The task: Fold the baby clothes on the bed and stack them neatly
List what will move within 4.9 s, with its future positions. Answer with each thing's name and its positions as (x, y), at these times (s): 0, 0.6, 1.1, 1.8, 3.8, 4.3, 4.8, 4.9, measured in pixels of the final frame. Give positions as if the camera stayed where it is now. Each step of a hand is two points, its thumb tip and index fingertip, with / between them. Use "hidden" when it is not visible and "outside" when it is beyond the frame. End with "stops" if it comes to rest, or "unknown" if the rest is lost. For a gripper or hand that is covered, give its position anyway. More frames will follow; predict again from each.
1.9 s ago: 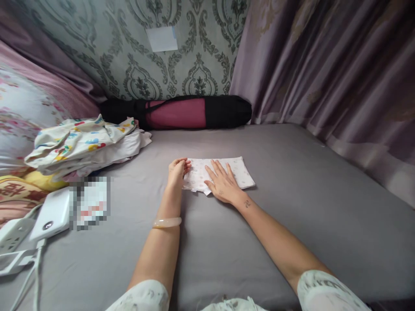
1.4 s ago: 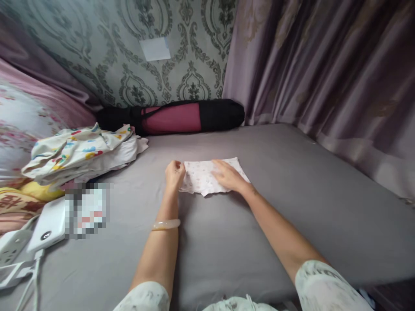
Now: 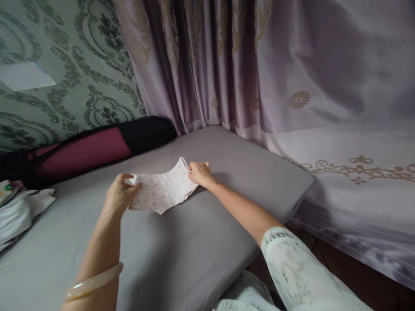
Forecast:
folded white baby garment with faint print: (163, 189) (238, 160) (248, 159) (247, 160) hidden hidden hidden hidden
baby shirt with colorful letter print: (8, 192) (8, 192) (8, 192) (8, 192) (8, 192) (8, 192) outside outside
left hand: (142, 184)/(137, 179) (223, 161)/(225, 160) (232, 166)/(236, 162) (237, 169)/(237, 167) (115, 225)/(115, 215) outside unknown
right hand: (193, 172)/(190, 170) (257, 143)/(254, 140) (265, 138)/(263, 138) (264, 146)/(261, 145) unknown

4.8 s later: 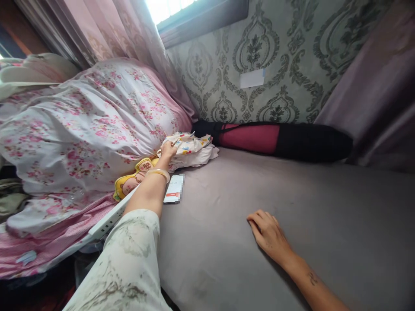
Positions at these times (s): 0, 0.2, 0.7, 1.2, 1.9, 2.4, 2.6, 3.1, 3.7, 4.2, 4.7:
baby shirt with colorful letter print: (185, 144) (186, 143) (192, 143) (222, 153) (293, 191) (294, 193) (291, 193) (277, 192) (295, 189) (337, 164) (321, 167)
right hand: (251, 221)/(248, 223) (252, 220)/(248, 223) (253, 220)/(248, 223) (253, 221)/(247, 221) (307, 203)/(318, 199) (314, 199)/(312, 199) (314, 196)/(316, 201) (292, 204)/(296, 198) (356, 174)/(349, 174) outside outside

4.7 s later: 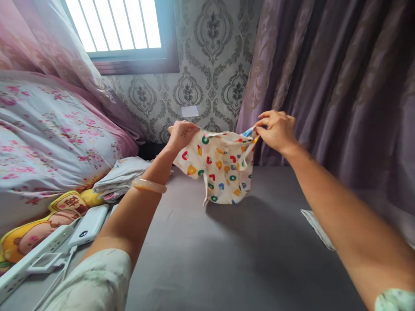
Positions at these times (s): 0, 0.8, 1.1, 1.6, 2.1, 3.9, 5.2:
baby shirt with colorful letter print: (224, 166) (227, 160) (228, 157) (222, 176) (224, 219) (224, 221) (225, 225)
right hand: (253, 124)/(255, 129) (260, 126)/(258, 128) (271, 121)/(265, 122) (283, 115)/(274, 114) (247, 172)/(245, 174) (262, 186)/(262, 186) (231, 180)/(231, 179)

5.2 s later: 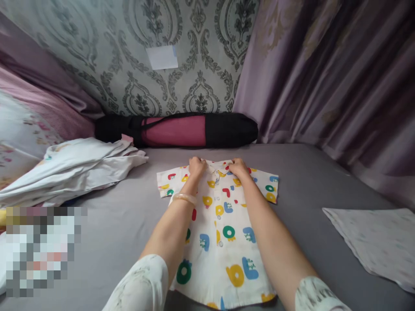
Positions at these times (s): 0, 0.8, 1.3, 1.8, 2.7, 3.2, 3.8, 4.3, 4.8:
left hand: (203, 161)/(202, 161) (200, 163)/(202, 159) (192, 175)/(194, 170) (166, 234)/(159, 235) (164, 229)/(154, 233) (170, 197)/(177, 187) (210, 234)/(211, 214) (203, 275)/(204, 238) (185, 265)/(194, 238)
right hand: (229, 165)/(228, 164) (228, 164)/(229, 162) (237, 175)/(233, 168) (278, 240)/(284, 249) (275, 242)/(286, 254) (225, 202)/(225, 188) (224, 214)/(224, 196) (224, 301)/(213, 259) (235, 281)/(223, 252)

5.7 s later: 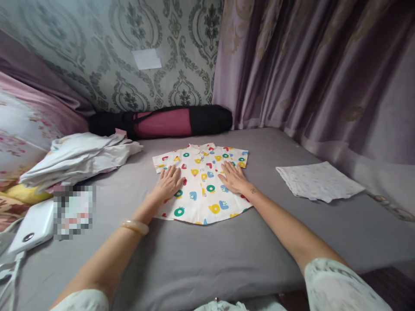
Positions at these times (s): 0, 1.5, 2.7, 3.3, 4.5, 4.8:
left hand: (183, 178)/(181, 170) (187, 169)/(183, 162) (192, 163)/(189, 163) (251, 160)/(243, 159) (209, 149)/(207, 152) (208, 156)/(203, 153)
right hand: (219, 174)/(222, 164) (214, 162)/(216, 154) (227, 185)/(225, 174) (240, 178)/(242, 182) (230, 200)/(226, 198) (229, 205)/(223, 202)

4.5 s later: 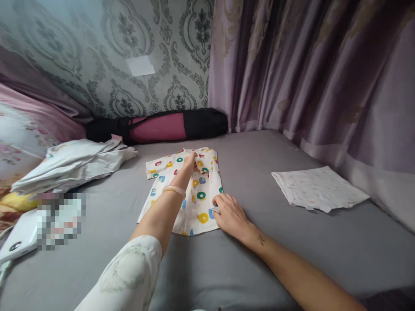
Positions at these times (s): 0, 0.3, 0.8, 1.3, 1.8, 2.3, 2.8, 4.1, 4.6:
left hand: (201, 154)/(200, 157) (200, 161)/(196, 159) (213, 192)/(214, 186) (220, 212)/(218, 194) (220, 212)/(218, 194) (219, 211)/(215, 194) (195, 195)/(193, 185) (189, 191)/(187, 184) (188, 192)/(186, 185)
right hand: (219, 208)/(215, 207) (217, 214)/(211, 211) (209, 168)/(207, 162) (196, 159)/(201, 152) (195, 159)/(201, 152) (189, 162)/(194, 155) (194, 155)/(200, 150) (182, 152)/(184, 149) (194, 160)/(197, 154)

